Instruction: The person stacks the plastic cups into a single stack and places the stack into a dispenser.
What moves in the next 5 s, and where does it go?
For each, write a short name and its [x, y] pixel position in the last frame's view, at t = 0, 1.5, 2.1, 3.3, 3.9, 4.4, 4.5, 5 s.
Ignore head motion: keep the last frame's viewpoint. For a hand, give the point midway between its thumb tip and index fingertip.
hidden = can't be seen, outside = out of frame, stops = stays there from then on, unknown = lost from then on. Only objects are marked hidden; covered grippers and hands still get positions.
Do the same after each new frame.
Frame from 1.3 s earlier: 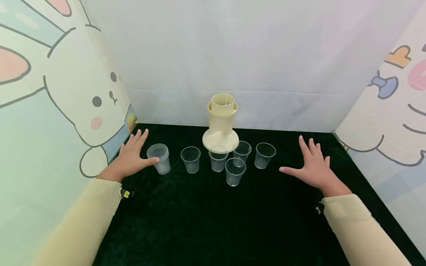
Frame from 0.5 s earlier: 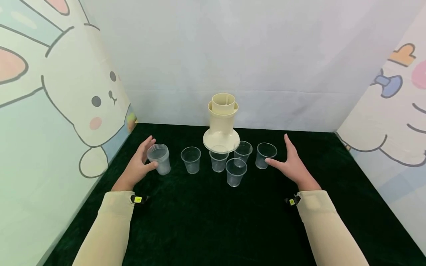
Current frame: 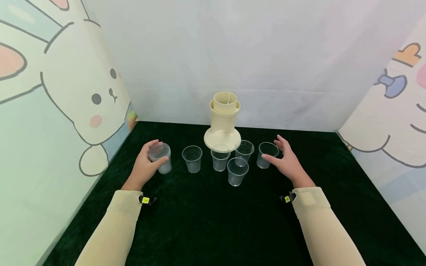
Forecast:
clear plastic cup: [266, 155] [266, 154] [272, 147] [232, 129] [196, 132] [172, 134] [168, 135] [158, 139]
right hand: [273, 144] [270, 147] [277, 138] [232, 121] [194, 123] [167, 126] [163, 127] [152, 132]

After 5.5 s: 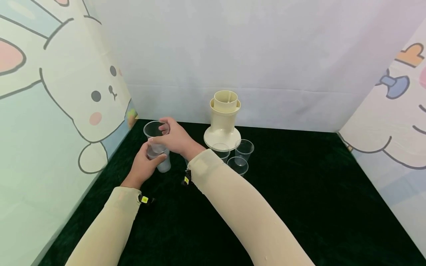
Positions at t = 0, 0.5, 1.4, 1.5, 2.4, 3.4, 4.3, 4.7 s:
clear plastic cup: [156, 137] [159, 142] [159, 150] [159, 150] hidden hidden hidden hidden
right hand: [152, 128] [155, 136] [156, 141] [157, 140] [182, 131] [238, 136] [248, 158] [240, 163]

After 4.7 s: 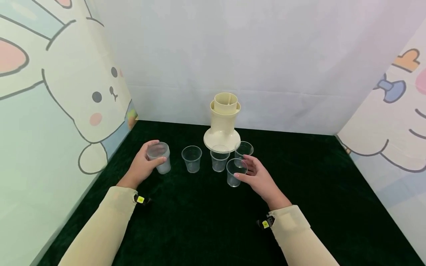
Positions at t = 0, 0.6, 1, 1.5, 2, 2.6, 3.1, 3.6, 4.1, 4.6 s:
clear plastic cup: [236, 172] [235, 172] [236, 172] [238, 165] [230, 158] [208, 154] [188, 149] [173, 140] [166, 134] [164, 140]
right hand: [240, 165] [235, 166] [236, 165] [239, 156] [230, 150] [207, 145] [183, 139] [168, 131] [161, 123] [159, 130]

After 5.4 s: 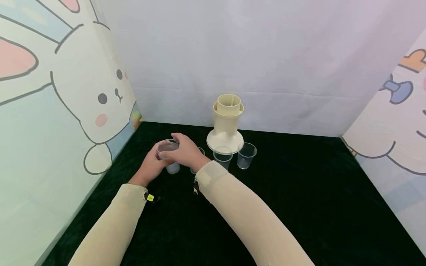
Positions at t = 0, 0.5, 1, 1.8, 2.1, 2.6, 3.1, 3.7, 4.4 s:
right hand: [165, 143] [174, 141] [191, 139] [226, 140] [235, 140] [248, 140] [257, 139] [249, 138] [246, 146]

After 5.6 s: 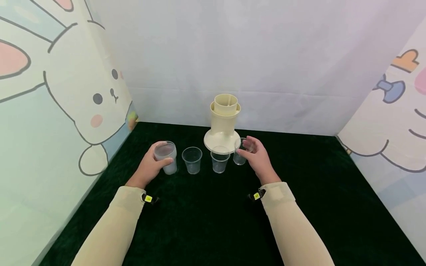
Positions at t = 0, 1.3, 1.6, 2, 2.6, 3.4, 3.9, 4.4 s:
clear plastic cup: [242, 151] [229, 135] [220, 134] [205, 136] [189, 141] [178, 142] [173, 142] [163, 140]
right hand: [243, 143] [227, 125] [217, 124] [201, 125] [185, 130] [172, 131] [168, 129] [157, 128]

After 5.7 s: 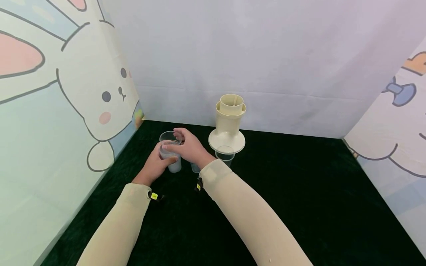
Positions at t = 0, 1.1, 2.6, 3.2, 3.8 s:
right hand: [168, 137] [189, 141] [225, 147] stops

